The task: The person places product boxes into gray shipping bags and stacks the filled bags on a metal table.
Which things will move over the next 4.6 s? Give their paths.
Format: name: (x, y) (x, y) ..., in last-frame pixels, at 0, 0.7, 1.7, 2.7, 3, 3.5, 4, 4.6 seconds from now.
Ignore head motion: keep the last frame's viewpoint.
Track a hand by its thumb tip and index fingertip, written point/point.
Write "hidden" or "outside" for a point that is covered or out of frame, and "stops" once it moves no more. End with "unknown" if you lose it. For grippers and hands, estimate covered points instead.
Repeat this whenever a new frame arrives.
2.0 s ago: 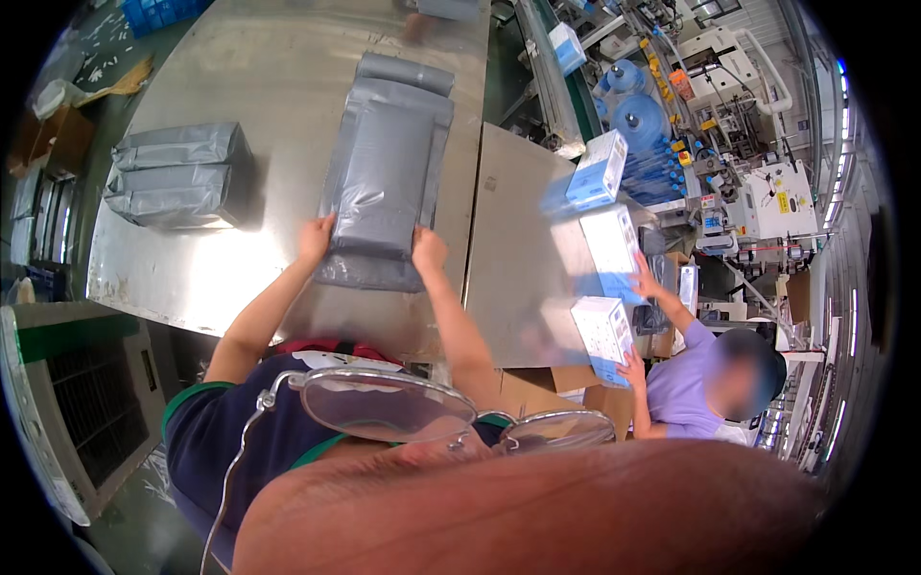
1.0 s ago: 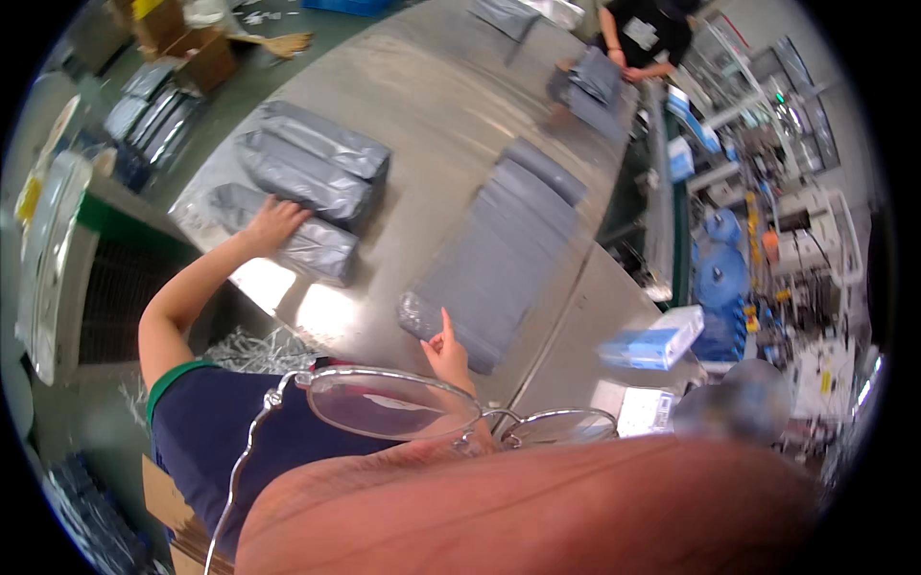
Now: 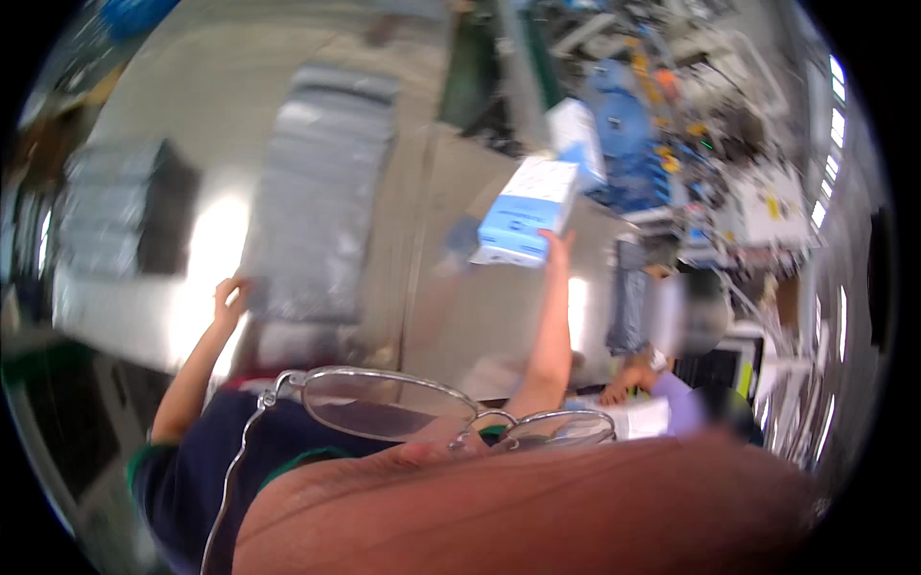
gray shipping bag: (314, 216) (314, 216) (324, 204) (320, 234) (301, 248) (316, 233) (321, 237) (346, 191)
blue and white product box: (528, 211) (216, 350) (246, 372) hidden hidden hidden hidden hidden
left hand: (239, 290)/(248, 284) (274, 312)/(272, 291) (318, 237)/(315, 234) (282, 331)/(276, 325) (270, 338)/(271, 337) (274, 331)/(278, 331) (268, 313)/(285, 308) (305, 236)/(297, 233)
right hand: (538, 231)/(568, 229) (356, 305)/(338, 292) (351, 241)/(357, 204) (366, 366)/(372, 364) (305, 358)/(310, 346) (312, 325)/(315, 324) (384, 330)/(366, 315) (389, 251)/(395, 243)

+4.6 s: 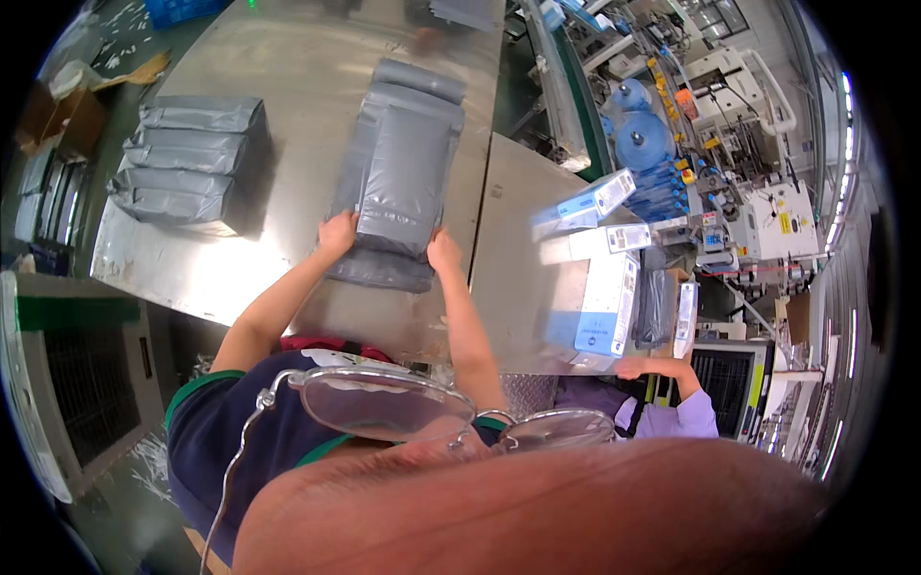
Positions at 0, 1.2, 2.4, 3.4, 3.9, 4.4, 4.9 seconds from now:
gray shipping bag: (173, 198) (180, 183) (189, 149) stops
gray shipping bag: (403, 175) (166, 225) (177, 188) stops
gray shipping bag: hidden (396, 169) (396, 169) (385, 172) (382, 170) (379, 204) (374, 194)
gray shipping bag: (202, 115) (208, 108) (221, 84) stops
gray shipping bag: (187, 154) (190, 143) (204, 115) stops
blue and white product box: (607, 303) (607, 303) (372, 222) (368, 298) (374, 278) hidden hidden
left hand: (358, 216)/(349, 215) (170, 224)/(183, 201) (356, 228)/(367, 213) (373, 209)/(373, 202) (344, 224)/(339, 221) (326, 290)/(320, 290) (324, 294)/(326, 299)
right hand: (436, 235)/(441, 229) (508, 259)/(529, 244) (455, 275)/(465, 245) (403, 220)/(409, 200) (422, 235)/(423, 238) (413, 327)/(417, 324) (336, 286)/(340, 283)

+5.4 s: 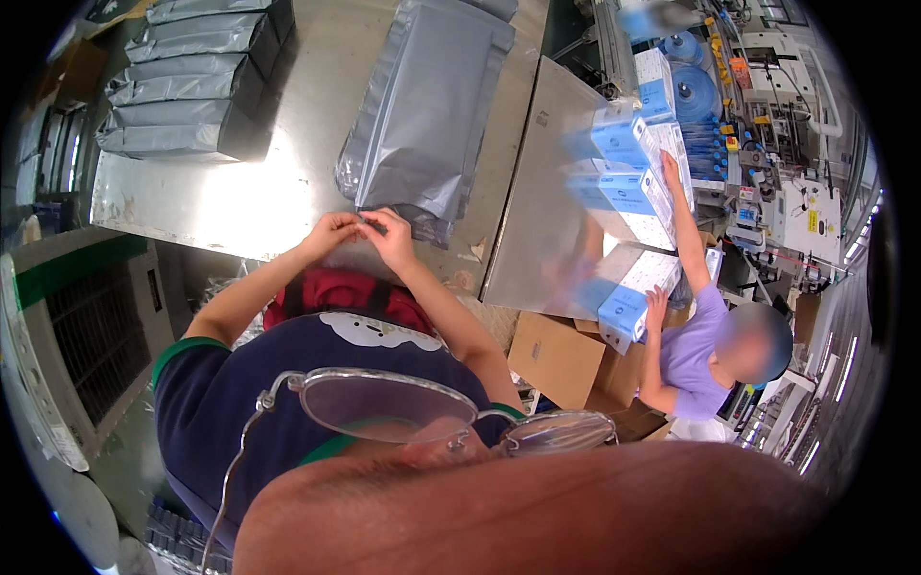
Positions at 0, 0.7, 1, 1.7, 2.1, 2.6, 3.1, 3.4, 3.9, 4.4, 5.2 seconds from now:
gray shipping bag: (422, 122) (428, 119) (436, 91) (244, 205) (153, 188) (149, 164) stops
gray shipping bag: hidden hidden hidden (417, 116) (417, 116) (417, 116) (417, 116) (417, 116) (434, 99) (444, 97) (407, 175)
blue and white product box: hidden (646, 156) (646, 156) (646, 156) (646, 156) (637, 166) (591, 168) (473, 201) (396, 228) (399, 225) (381, 272)
left hand: (359, 226)/(362, 232) (347, 190)/(363, 184) (368, 125)/(364, 140) (195, 251)/(194, 182) (174, 189)/(181, 160) (166, 177)/(160, 149) (335, 161)/(343, 146) (374, 156)/(381, 144) (410, 125)/(404, 123) (384, 145)/(383, 137) (334, 250)/(323, 244)
right hand: (373, 225)/(377, 212) (461, 224)/(454, 210) (483, 154)/(479, 161) (357, 230)/(374, 169) (430, 174)/(447, 138) (628, 168)/(625, 144) (585, 162)/(598, 124) (518, 171)/(530, 144) (446, 142)/(458, 109) (469, 171)/(475, 158) (423, 266)/(424, 259)

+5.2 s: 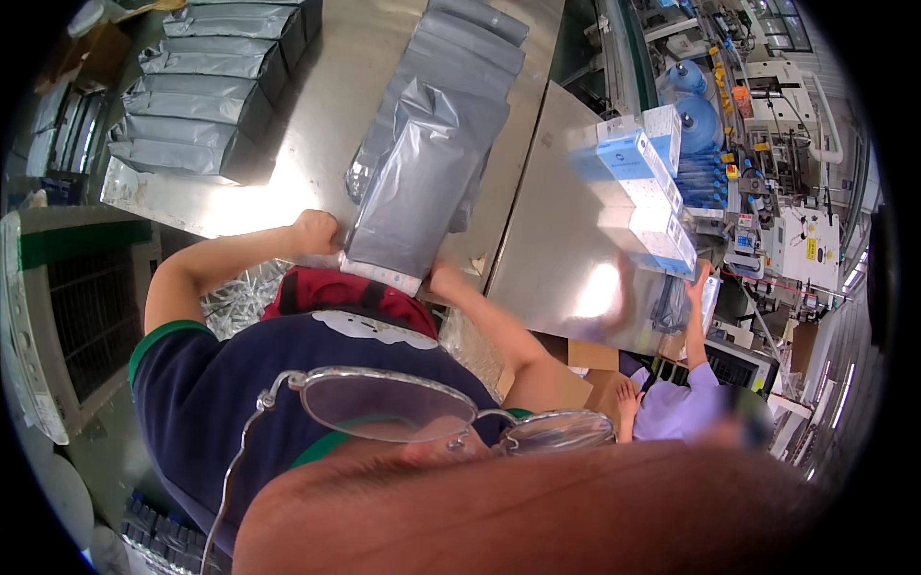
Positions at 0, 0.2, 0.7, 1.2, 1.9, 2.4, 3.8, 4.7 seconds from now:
gray shipping bag: (414, 180) (417, 183) (429, 139) (432, 150) (439, 126) (443, 114) (171, 120) (169, 138)
blue and white product box: hidden hidden hidden hidden hidden hidden (644, 225) (602, 226)
left hand: (337, 248)/(327, 242) (347, 236)/(347, 229) (362, 218)/(349, 220) (354, 228)/(359, 236) (367, 170)/(364, 173) (395, 140)/(386, 125) (179, 134)/(186, 101) (325, 212)/(340, 184)
right hand: (423, 274)/(425, 267) (421, 265)/(426, 259) (416, 209)/(425, 202) (370, 225)/(375, 224) (469, 235)/(471, 239) (456, 189)/(465, 175) (586, 219)/(610, 213) (582, 229)/(592, 188)

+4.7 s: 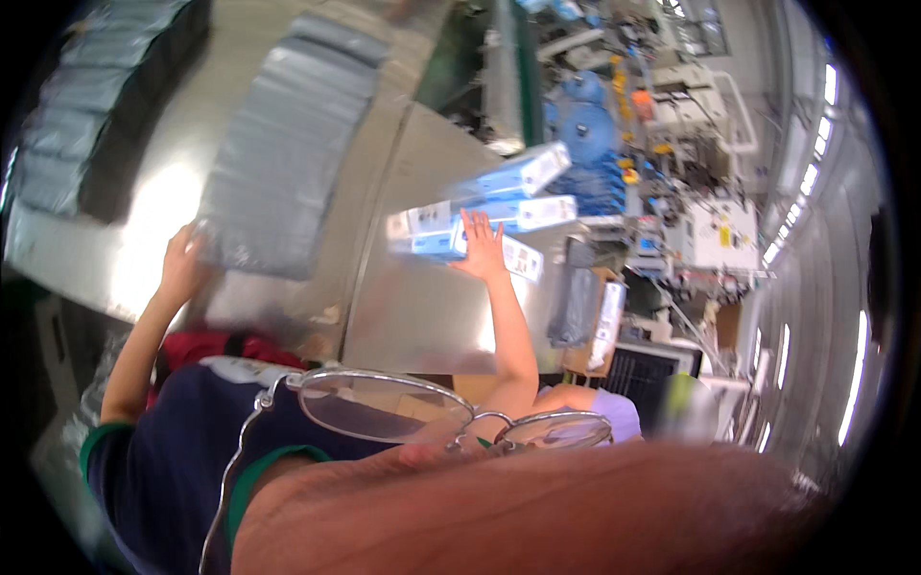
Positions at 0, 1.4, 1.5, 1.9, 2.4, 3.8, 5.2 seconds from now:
gray shipping bag: (276, 180) (285, 144) (290, 137) (294, 137) (285, 144) (267, 194) (288, 150)
blue and white product box: (482, 250) (264, 274) (264, 274) (257, 280) (258, 281) hidden hidden
left hand: (191, 260)/(203, 229) (239, 194)/(240, 187) (239, 183)/(237, 181) (269, 174)/(261, 176) (231, 196)/(224, 194) (208, 301)/(202, 304) (234, 181)/(228, 199)
right hand: (462, 254)/(471, 211) (337, 206)/(345, 185) (332, 194)/(343, 172) (298, 174)/(321, 130) (323, 209)/(326, 194) (260, 327)/(264, 320) (325, 213)/(324, 218)

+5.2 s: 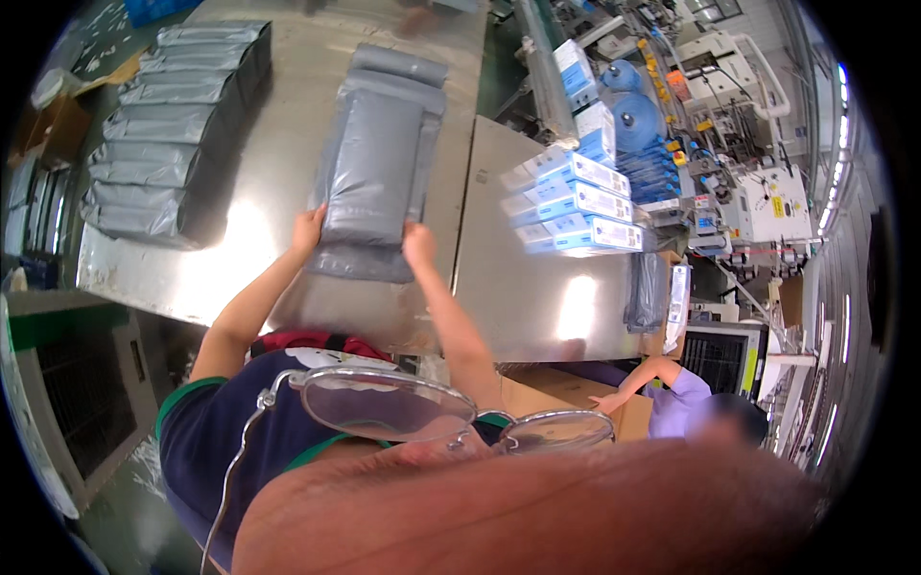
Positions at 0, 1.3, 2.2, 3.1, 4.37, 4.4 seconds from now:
gray shipping bag: (371, 170) (143, 222) (118, 198) stops
gray shipping bag: hidden (341, 119) (341, 119) (351, 123) (337, 168) (338, 171)
blue and white product box: hidden hidden (362, 263) (338, 264) hidden hidden
left hand: (324, 202)/(320, 218) (107, 210)/(112, 188) (342, 202)/(348, 197) (321, 185)/(318, 181) (279, 291)/(285, 294) (276, 288)/(282, 284)
right hand: (413, 223)/(412, 228) (527, 257)/(524, 196) (412, 226)/(421, 208) (407, 214)/(413, 207) (360, 307)/(366, 312) (377, 333)/(381, 332)

